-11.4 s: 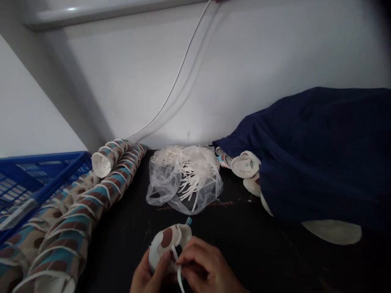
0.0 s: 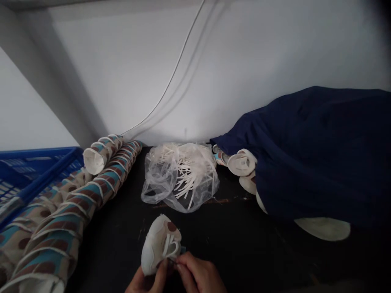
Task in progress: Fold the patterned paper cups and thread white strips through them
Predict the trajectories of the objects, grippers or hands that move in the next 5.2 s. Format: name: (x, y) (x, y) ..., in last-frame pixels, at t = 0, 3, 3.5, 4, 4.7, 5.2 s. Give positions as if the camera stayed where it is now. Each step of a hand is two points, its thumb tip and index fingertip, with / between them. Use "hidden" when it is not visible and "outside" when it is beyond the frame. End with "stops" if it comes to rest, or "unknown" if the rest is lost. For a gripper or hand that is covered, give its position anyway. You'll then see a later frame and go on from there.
patterned cup-shaped fabric piece: (160, 243) (150, 243) (146, 241) (148, 239) (143, 236) (141, 238)
white strip: (171, 250) (165, 246) (161, 239) (157, 239) (151, 238) (152, 240)
right hand: (179, 266)/(173, 273) (163, 263)/(161, 274) (158, 256)/(153, 264) (157, 250)/(148, 255) (165, 254)/(154, 257) (163, 255)/(155, 258)

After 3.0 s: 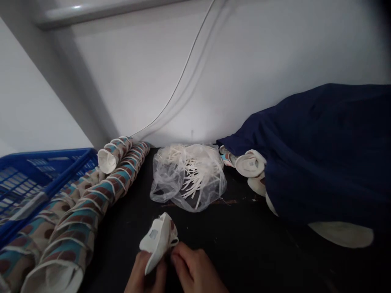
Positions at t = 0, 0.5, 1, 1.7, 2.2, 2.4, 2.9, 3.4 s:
patterned cup-shaped fabric piece: (159, 239) (156, 237) (158, 235) (153, 233) stops
white strip: (174, 243) (170, 236) (166, 236) (161, 235) (161, 236) (165, 238) (162, 237) (161, 237)
right hand: (172, 258)/(170, 269) (167, 252)/(163, 260) (166, 246)/(158, 251) (174, 250)/(164, 252) (172, 251)/(165, 254) (171, 254)/(164, 256) (169, 251)/(161, 257) (170, 251)/(161, 256)

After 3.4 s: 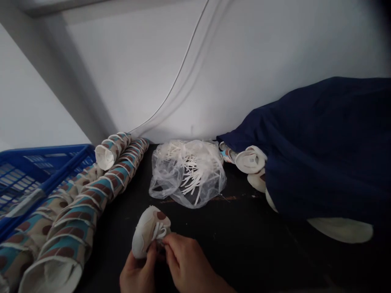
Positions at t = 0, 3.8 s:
patterned cup-shaped fabric piece: (150, 230) (162, 233)
white strip: (161, 233) (175, 239)
left hand: (155, 241)/(151, 240) (163, 250)/(166, 247)
right hand: (169, 247)/(160, 251) (174, 253)/(168, 265)

